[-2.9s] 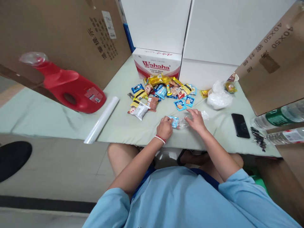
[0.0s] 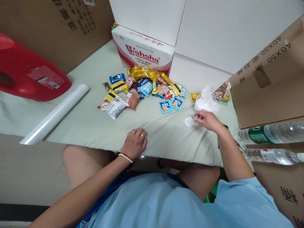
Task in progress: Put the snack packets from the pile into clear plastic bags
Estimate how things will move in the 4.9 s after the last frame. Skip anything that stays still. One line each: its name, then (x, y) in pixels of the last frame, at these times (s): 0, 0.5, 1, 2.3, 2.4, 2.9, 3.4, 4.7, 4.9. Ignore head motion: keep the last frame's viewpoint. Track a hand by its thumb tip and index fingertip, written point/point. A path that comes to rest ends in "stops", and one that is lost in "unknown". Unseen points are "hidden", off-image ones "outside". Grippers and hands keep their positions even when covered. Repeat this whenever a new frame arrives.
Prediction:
clear plastic bag: (189, 122) (161, 137) (160, 140) (162, 136) (164, 139) (169, 143) (167, 152) (161, 136) (159, 130)
left hand: (145, 137)/(148, 135) (158, 145)/(157, 140) (141, 142)/(142, 144) (150, 141)/(151, 143) (145, 138)/(148, 141) (144, 134)/(143, 136) (153, 141)/(152, 141) (137, 137)/(132, 136) (130, 126)/(124, 125)
right hand: (197, 116)/(200, 114) (161, 144)/(165, 143) (170, 141)/(174, 141) (168, 148)/(170, 148) (172, 147)/(174, 148) (176, 141)/(179, 142) (170, 138)/(175, 138) (173, 130)/(177, 131) (173, 127)/(177, 127)

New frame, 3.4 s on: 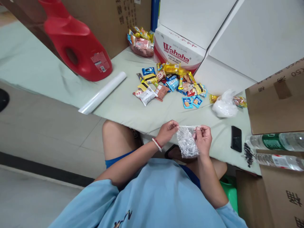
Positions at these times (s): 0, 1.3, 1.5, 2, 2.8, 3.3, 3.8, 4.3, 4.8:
clear plastic bag: (187, 141) (183, 127) (182, 121) (180, 115) (174, 121) (176, 126) (179, 127) (177, 129) (175, 130)
pink translucent bowl: (142, 49) (142, 49) (142, 49) (142, 49) (142, 49) (142, 49) (142, 49) (140, 46) (136, 69)
bunch of assorted snack packets: (141, 39) (141, 39) (141, 39) (141, 39) (141, 39) (141, 39) (141, 39) (139, 40) (145, 69)
left hand: (182, 128)/(179, 128) (171, 121)/(164, 121) (164, 112)/(159, 111) (176, 112)/(172, 116) (157, 107)/(158, 112) (165, 123)/(168, 118) stops
right hand: (197, 127)/(199, 129) (198, 122)/(199, 125) (199, 120)/(199, 121) (193, 117)/(193, 120) (204, 115)/(203, 116) (187, 132)/(186, 128) (181, 96)/(178, 94) (139, 55)/(142, 55) (148, 79)/(150, 77)

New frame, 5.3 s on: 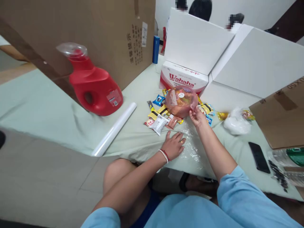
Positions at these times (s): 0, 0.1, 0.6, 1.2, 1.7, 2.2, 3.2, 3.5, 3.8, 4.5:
clear plastic bag: (191, 146) (192, 147) (194, 145) (200, 149) (199, 145) (201, 146) (198, 151) (197, 149) (200, 152) (192, 152)
pink translucent bowl: (181, 101) (183, 103) (177, 96) (293, 103) (264, 130) (262, 127) (257, 120) stops
bunch of assorted snack packets: (182, 101) (183, 104) (174, 101) (178, 104) stops
red-edged clear snack packet: hidden hidden hidden (186, 117) (186, 117) (186, 117) (197, 118) (201, 118) (201, 142) (194, 144)
right hand: (196, 103)/(197, 108) (199, 103)/(198, 107) (194, 105)/(197, 106) outside (261, 135)/(263, 135) unknown

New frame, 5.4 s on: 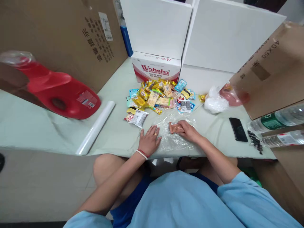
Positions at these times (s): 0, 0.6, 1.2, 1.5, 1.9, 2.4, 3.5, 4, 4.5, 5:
brown snack packet: (176, 128) (176, 127) (178, 127) (176, 127) (175, 126) (167, 99) (154, 115) stops
dark snack packet with white edges: (186, 106) (186, 106) (186, 106) (186, 106) (186, 106) hidden (183, 113) (177, 142) (183, 140) (185, 129)
left hand: (160, 136)/(160, 128) (159, 143)/(160, 133) (158, 136)/(156, 126) (162, 135)/(162, 125) (166, 137)/(168, 133) (165, 130)/(161, 124) (163, 130)/(160, 119) (159, 135)/(160, 126) (160, 139)/(158, 129) (163, 142)/(158, 129)
right hand: (178, 132)/(176, 124) (177, 134)/(176, 122) (191, 140)/(188, 140) (182, 131)/(179, 123) (177, 129)/(175, 123) (166, 102)/(166, 94) (191, 112)/(186, 111) (180, 143)/(170, 135) (188, 144)/(179, 135) (188, 134)/(182, 127)

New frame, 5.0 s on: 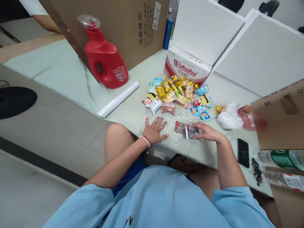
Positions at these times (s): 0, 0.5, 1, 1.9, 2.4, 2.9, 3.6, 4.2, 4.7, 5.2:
clear plastic bag: (179, 135) (178, 135) (175, 134) (177, 135) (179, 134) (178, 124) (176, 125) (181, 126) (174, 126) (176, 127)
dark snack packet with white edges: (192, 131) (189, 125) (187, 131) (180, 127) (180, 127) (181, 126) (177, 125) (182, 126) (178, 126) (177, 126)
left hand: (168, 135)/(167, 122) (166, 139)/(165, 122) (165, 139)/(166, 124) (159, 139)/(165, 128) (157, 140)/(159, 141) (160, 119)/(160, 120) (173, 131)/(177, 129) (179, 130)/(181, 128) (160, 121)/(165, 122) (169, 125)/(169, 124)
right hand: (194, 137)/(190, 129) (190, 131)/(188, 121) (188, 137)/(184, 127) (189, 140)/(187, 132) (195, 152)/(191, 153) (194, 123)/(194, 124) (178, 126)/(175, 123) (184, 114)/(182, 112) (180, 133)/(172, 130) (179, 133)/(172, 133)

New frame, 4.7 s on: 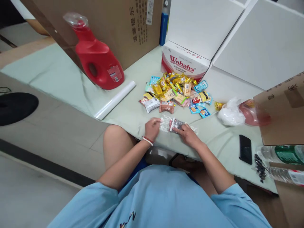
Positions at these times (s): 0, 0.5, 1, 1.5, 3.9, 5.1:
clear plastic bag: (173, 125) (175, 126) (182, 126) (174, 124) hidden hidden
left hand: (158, 121)/(163, 121) (168, 124)/(168, 123) (183, 134)/(184, 134) (178, 134)/(182, 134) (165, 132)/(167, 131) (175, 127)/(171, 127)
right hand: (180, 132)/(171, 129) (178, 132)/(172, 132) (193, 127)/(192, 123) (177, 121)/(177, 121) unknown

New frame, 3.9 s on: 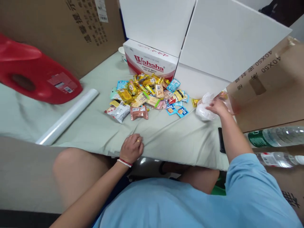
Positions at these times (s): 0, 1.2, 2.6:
clear plastic bag: hidden (157, 145) (149, 144)
left hand: (141, 142)/(144, 140) (146, 136)/(143, 137) (131, 131)/(131, 136)

